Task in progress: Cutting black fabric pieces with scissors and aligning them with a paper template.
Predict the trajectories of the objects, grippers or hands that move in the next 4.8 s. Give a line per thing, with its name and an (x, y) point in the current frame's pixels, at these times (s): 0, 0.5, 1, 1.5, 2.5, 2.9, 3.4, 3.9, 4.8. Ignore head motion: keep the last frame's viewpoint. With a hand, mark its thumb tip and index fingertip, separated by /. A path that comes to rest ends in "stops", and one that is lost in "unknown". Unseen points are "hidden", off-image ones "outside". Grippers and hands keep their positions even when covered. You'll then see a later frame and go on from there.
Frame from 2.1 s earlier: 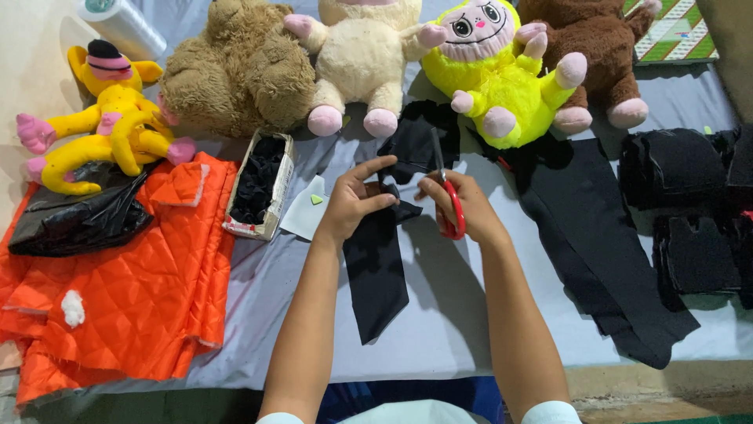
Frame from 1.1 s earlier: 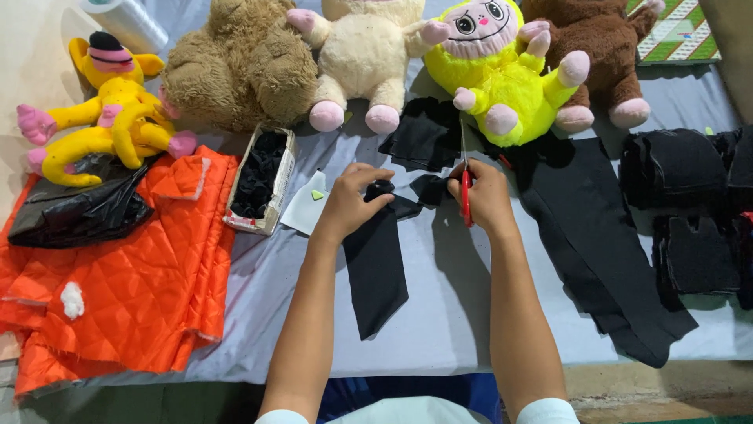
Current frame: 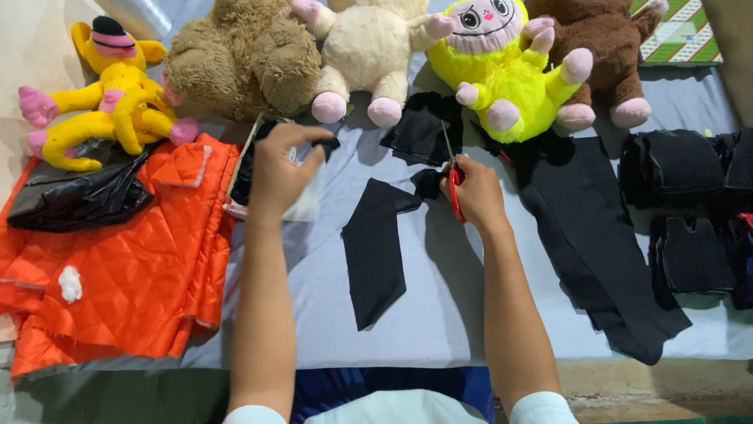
red-handled scissors: (454, 177) (454, 176) (457, 176) (448, 198) (417, 214) stops
small notched black fabric piece: (428, 183) (428, 183) (428, 183) (416, 215) (391, 178) (399, 181) (403, 184) (404, 187) (420, 126)
black fabric scrap: (327, 145) (276, 136) hidden hidden hidden hidden hidden hidden hidden
small metal pin: hidden hidden hidden hidden (400, 162) (394, 180) (400, 185) (394, 180) (386, 154)
left hand: (322, 150)/(333, 137) (271, 152)/(277, 125) (362, 206)/(349, 189) (411, 208)/(410, 216) (395, 173)/(369, 189) (386, 170)/(380, 188) (390, 169)/(386, 159) (384, 165)/(377, 147) (382, 165)/(384, 157)
right hand: (446, 183)/(446, 172) (444, 183)/(444, 171) (447, 182)/(443, 172) (425, 214)/(417, 199) (404, 178)/(403, 175) (418, 170)/(414, 165) (427, 170)/(417, 166) (419, 171)/(408, 166) (440, 115)/(451, 94)

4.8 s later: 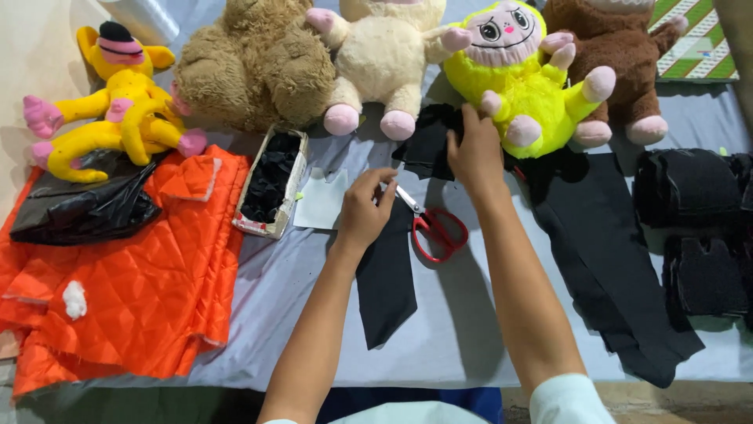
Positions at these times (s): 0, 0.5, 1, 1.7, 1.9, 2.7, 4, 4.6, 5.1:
red-handled scissors: (426, 221) (463, 222) (510, 221) stops
black fabric strip: (386, 271) (386, 271) (389, 271) (397, 259) (395, 272) (407, 276) (406, 267) stops
white paper template: (320, 201) (320, 201) (320, 201) (320, 201) (320, 201) (320, 201) (340, 203) (355, 197) (355, 197)
small yellow-green chalk: (299, 196) (299, 196) (299, 196) (299, 196) (299, 196) (299, 196) (299, 196) (350, 195) (398, 194)
left hand: (393, 180)/(396, 173) (402, 198)/(398, 199) (416, 197)/(415, 199) (375, 178)/(390, 170) (389, 209)/(404, 203) (400, 210)/(407, 195) (377, 190)/(375, 176) (327, 196)/(337, 181) (389, 186)/(389, 182)
right hand: (452, 130)/(464, 109) (459, 214)/(464, 201) (417, 219)/(418, 206) (410, 222)/(404, 225) (411, 237)/(404, 240) (424, 219)/(428, 211) (434, 186)/(439, 176) (434, 186)/(437, 178) (408, 201)/(408, 186)

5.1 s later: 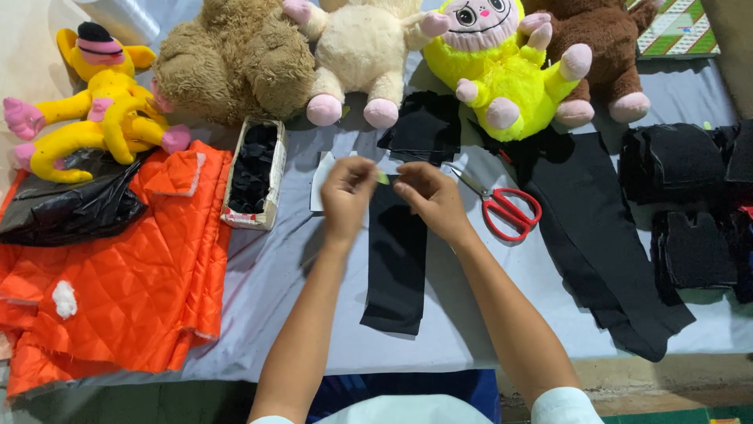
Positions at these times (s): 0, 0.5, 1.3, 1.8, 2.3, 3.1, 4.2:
white paper template: (329, 180) (345, 175) (375, 169) (417, 143) stops
small yellow-green chalk: (382, 178) (407, 183) (399, 188) (433, 159) (430, 161) (431, 161) (437, 160)
left hand: (376, 171)/(375, 168) (353, 170)/(334, 151) (375, 165)/(370, 149) (330, 164)/(329, 153) (332, 164)/(334, 163) (334, 166)/(332, 159) (339, 158)/(342, 154)
right hand: (395, 186)/(394, 171) (409, 187)/(406, 182) (397, 189)/(396, 186) (432, 164)/(431, 162) (428, 167)/(428, 163) (428, 166)/(428, 162) (435, 166)/(436, 164)

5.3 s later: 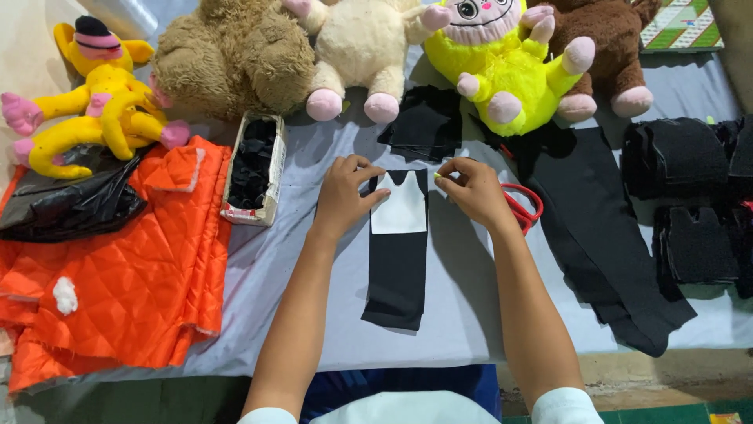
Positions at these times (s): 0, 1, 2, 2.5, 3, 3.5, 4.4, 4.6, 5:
small yellow-green chalk: (438, 175) (439, 175) (436, 175) (434, 176) (434, 177) (433, 179) (428, 189) (428, 189) (425, 172)
left hand: (386, 191)/(383, 175) (418, 220)/(420, 195) (419, 221)/(420, 196) (418, 221)/(420, 196) (394, 181)/(404, 169) (426, 211)/(423, 188) (423, 215)/(420, 190) (422, 215)/(418, 193) (419, 215)/(415, 197)
right hand: (441, 183)/(438, 176) (442, 181)/(440, 173) (440, 181)/(436, 173) (440, 179)/(435, 173) (439, 182)/(436, 176) (439, 180)/(436, 175) (436, 190)/(434, 194) (434, 188)/(436, 194) (426, 174)/(430, 181)

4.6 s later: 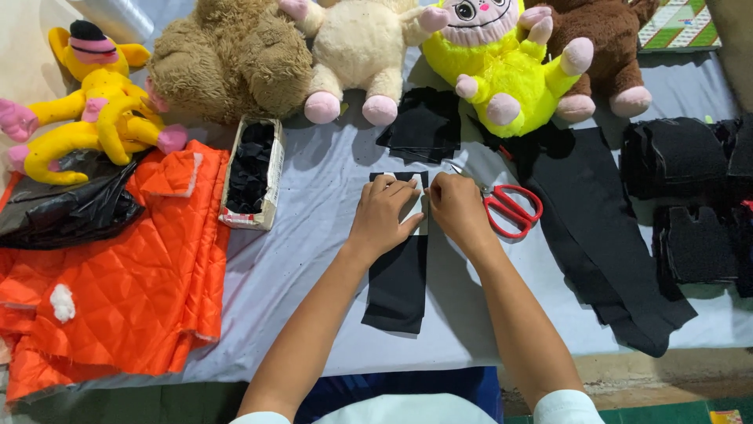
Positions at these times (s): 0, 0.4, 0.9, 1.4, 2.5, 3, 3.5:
small yellow-green chalk: (427, 191) (424, 174) (445, 166) (425, 187) (420, 168) (425, 176) (424, 185)
right hand: (433, 190)/(436, 196) (425, 176)/(429, 183) (446, 167)/(446, 169) (434, 187)/(434, 188) (424, 168)/(428, 166) (429, 174)/(431, 177) (431, 181)/(434, 193)

